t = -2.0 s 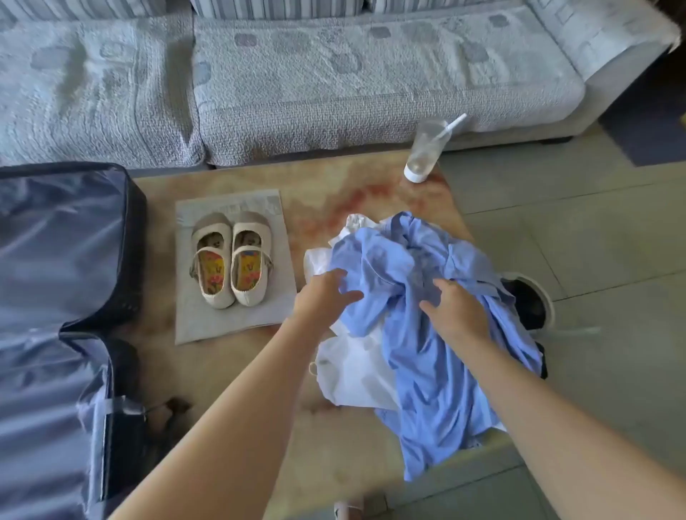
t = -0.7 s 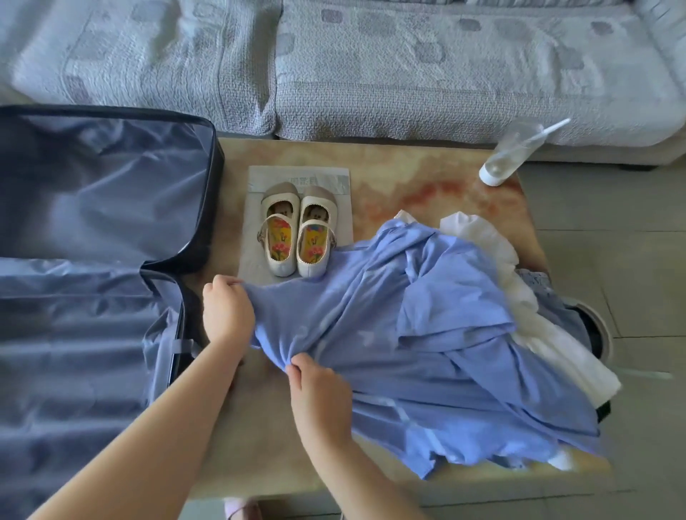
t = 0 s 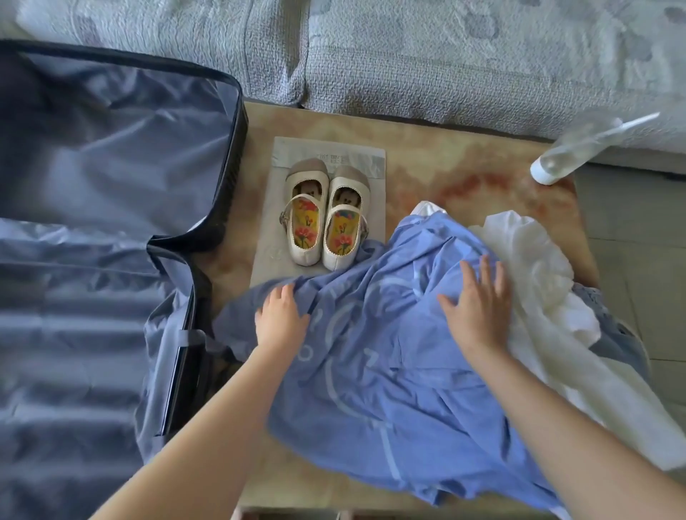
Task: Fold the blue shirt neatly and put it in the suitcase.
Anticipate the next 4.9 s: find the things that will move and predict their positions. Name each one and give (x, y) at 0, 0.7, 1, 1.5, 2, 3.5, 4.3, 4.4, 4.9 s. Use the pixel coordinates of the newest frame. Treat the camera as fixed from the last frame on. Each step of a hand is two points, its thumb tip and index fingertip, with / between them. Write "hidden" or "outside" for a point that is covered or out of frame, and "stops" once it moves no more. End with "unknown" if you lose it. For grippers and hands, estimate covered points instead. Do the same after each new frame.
blue t-shirt: (399, 365) (384, 376) (385, 376) (363, 377) (360, 321) (320, 362) (325, 356) (323, 355) (313, 350)
left hand: (306, 309)/(289, 280) (310, 302)/(313, 332) (336, 303)/(320, 320) (274, 284)/(263, 287) (171, 231)/(175, 212) (243, 382)/(231, 382) (296, 410)/(302, 366) (298, 402)/(302, 359) (348, 317)/(367, 318)
right hand: (443, 301)/(466, 270) (419, 307)/(428, 318) (425, 309)/(433, 287) (403, 298)/(402, 297) (425, 243)/(408, 205) (248, 467)/(235, 475) (373, 368)/(374, 357) (392, 363)/(389, 349) (390, 344)/(390, 320)

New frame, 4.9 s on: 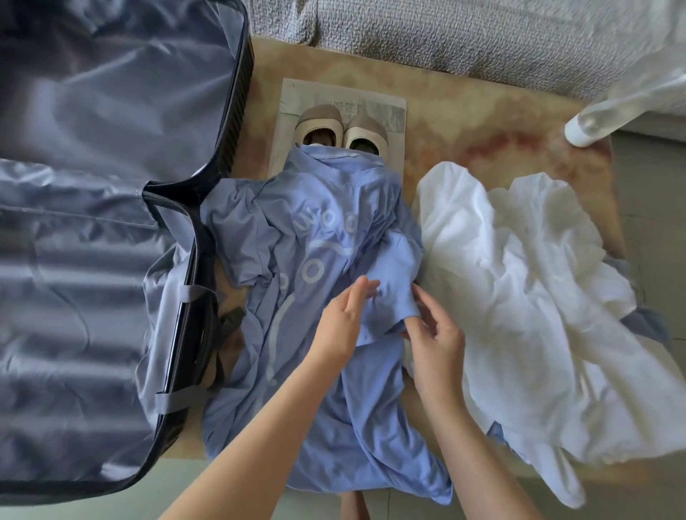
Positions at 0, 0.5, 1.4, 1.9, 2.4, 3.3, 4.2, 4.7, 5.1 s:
blue t-shirt: (327, 311) (320, 312) (311, 312) (299, 299) (316, 297) (298, 287) (313, 306) (308, 308) (296, 305)
left hand: (365, 278)/(385, 280) (401, 288)/(384, 309) (232, 204)/(251, 219) (168, 188)/(179, 199) (301, 220)/(297, 195) (256, 162)/(255, 156) (311, 349)/(307, 335) (316, 368)/(323, 373) (265, 404)/(267, 419)
right hand: (409, 308)/(410, 283) (380, 306)/(372, 297) (383, 206)/(379, 204) (330, 140)/(340, 151) (362, 246)/(368, 236) (315, 258)/(325, 263) (371, 395)/(383, 374) (364, 417)/(370, 419) (254, 488)/(244, 478)

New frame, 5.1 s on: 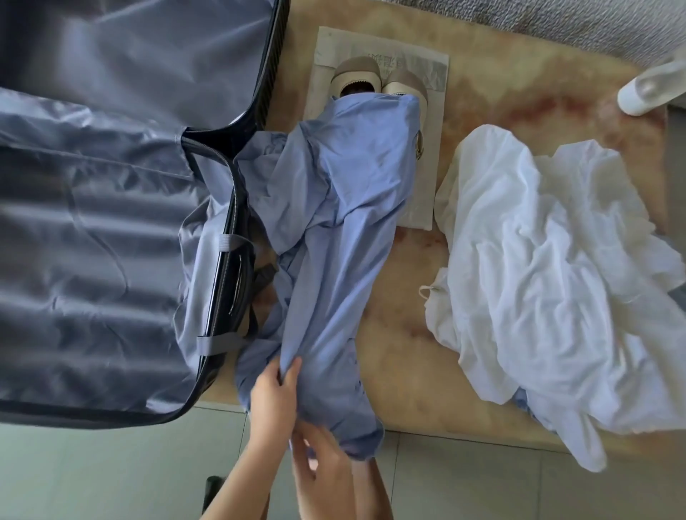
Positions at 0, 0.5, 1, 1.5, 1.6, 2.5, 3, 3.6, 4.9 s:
blue t-shirt: (330, 263) (327, 261) (367, 266) (359, 266) (360, 265) (354, 260) (361, 261) (374, 264) (387, 240)
left hand: (297, 356)/(299, 370) (282, 346)/(281, 350) (331, 346)/(342, 355) (313, 315)/(301, 303) (315, 298)/(304, 293) (309, 290)/(310, 292) (322, 270)/(310, 269) (319, 281)/(315, 283) (318, 135)/(304, 133)
right hand: (290, 430)/(280, 420) (348, 341)/(357, 338) (443, 395)/(444, 399) (388, 318)/(394, 311) (360, 309)/(374, 299) (340, 317)/(337, 311) (396, 269)/(405, 268) (472, 278)/(476, 277) (488, 114)/(495, 106)

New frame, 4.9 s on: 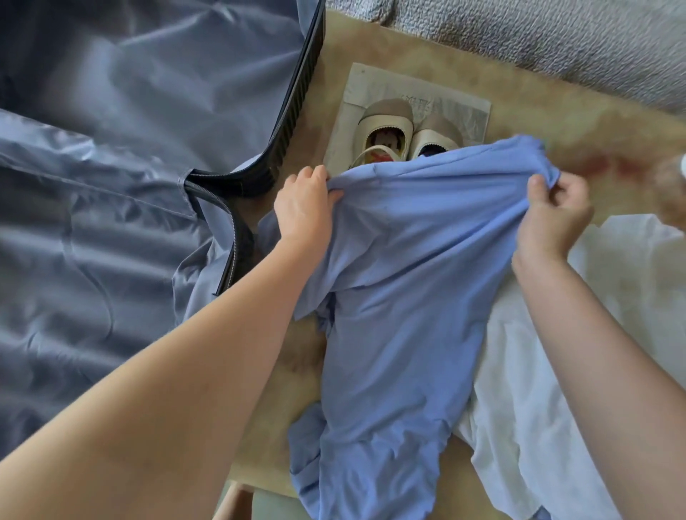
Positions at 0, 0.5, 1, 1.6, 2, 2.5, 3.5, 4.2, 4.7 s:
blue t-shirt: (402, 311) (394, 323) (395, 317) (393, 324) (391, 331) (387, 333) (381, 334) (383, 338) (380, 341)
left hand: (337, 184)/(321, 180) (341, 225)/(311, 221) (332, 197)/(312, 176) (332, 199)/(327, 182) (307, 201)/(300, 178) (308, 231)/(280, 239) (288, 199)/(296, 193) (303, 175)/(297, 171) (301, 165)/(329, 193)
right hand: (534, 183)/(544, 177) (430, 192)/(432, 165) (316, 294)/(338, 275) (267, 237)/(320, 230) (347, 236)/(334, 229) (331, 242)/(317, 234) (301, 234)/(302, 224) (304, 260)/(294, 248) (291, 238)/(311, 229)

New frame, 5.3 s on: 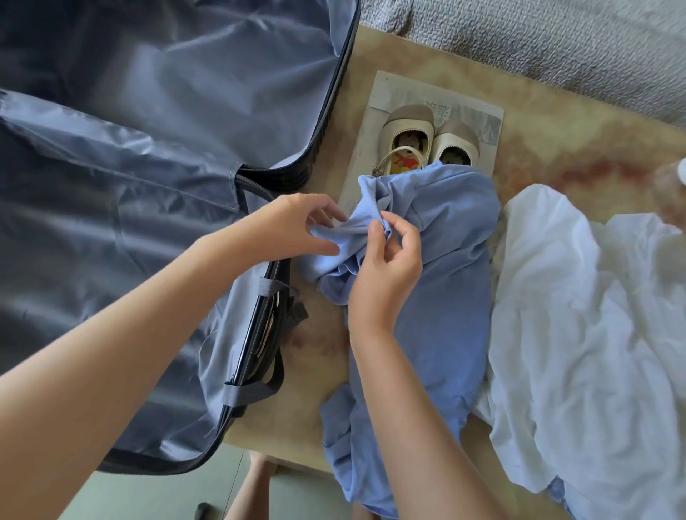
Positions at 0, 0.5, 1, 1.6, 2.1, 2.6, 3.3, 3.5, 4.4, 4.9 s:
blue t-shirt: (423, 319) (411, 324) (388, 328) (390, 322) (381, 325) (405, 309) (396, 306) (395, 305) (420, 278) (417, 288)
left hand: (333, 249)/(344, 226) (279, 191)/(279, 196) (273, 199)/(283, 202) (278, 206)/(289, 204) (265, 210)/(273, 201) (258, 197)/(272, 193) (218, 214)/(233, 209) (221, 214)/(234, 210) (273, 122)/(283, 128) (271, 125)/(274, 129)
right hand: (380, 223)/(381, 215) (357, 212)/(353, 210) (287, 219)/(288, 202) (291, 229)/(276, 204) (369, 224)/(347, 194) (450, 175)/(438, 168) (414, 175)/(410, 163) (412, 184)/(412, 182) (511, 129)/(543, 142) (466, 186)/(486, 166)

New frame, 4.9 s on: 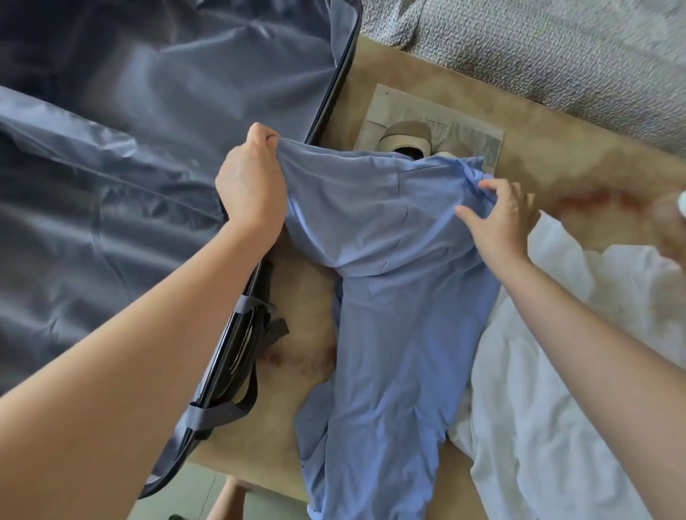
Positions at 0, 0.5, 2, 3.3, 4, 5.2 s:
blue t-shirt: (402, 311) (392, 323) (390, 337) (378, 364) (379, 359) (379, 352)
left hand: (256, 136)/(261, 140) (275, 154)/(277, 150) (291, 474)/(268, 497) outside outside/(210, 512) outside
right hand: (459, 207)/(481, 189) (387, 289)/(402, 272) (347, 470)/(345, 478) outside outside outside

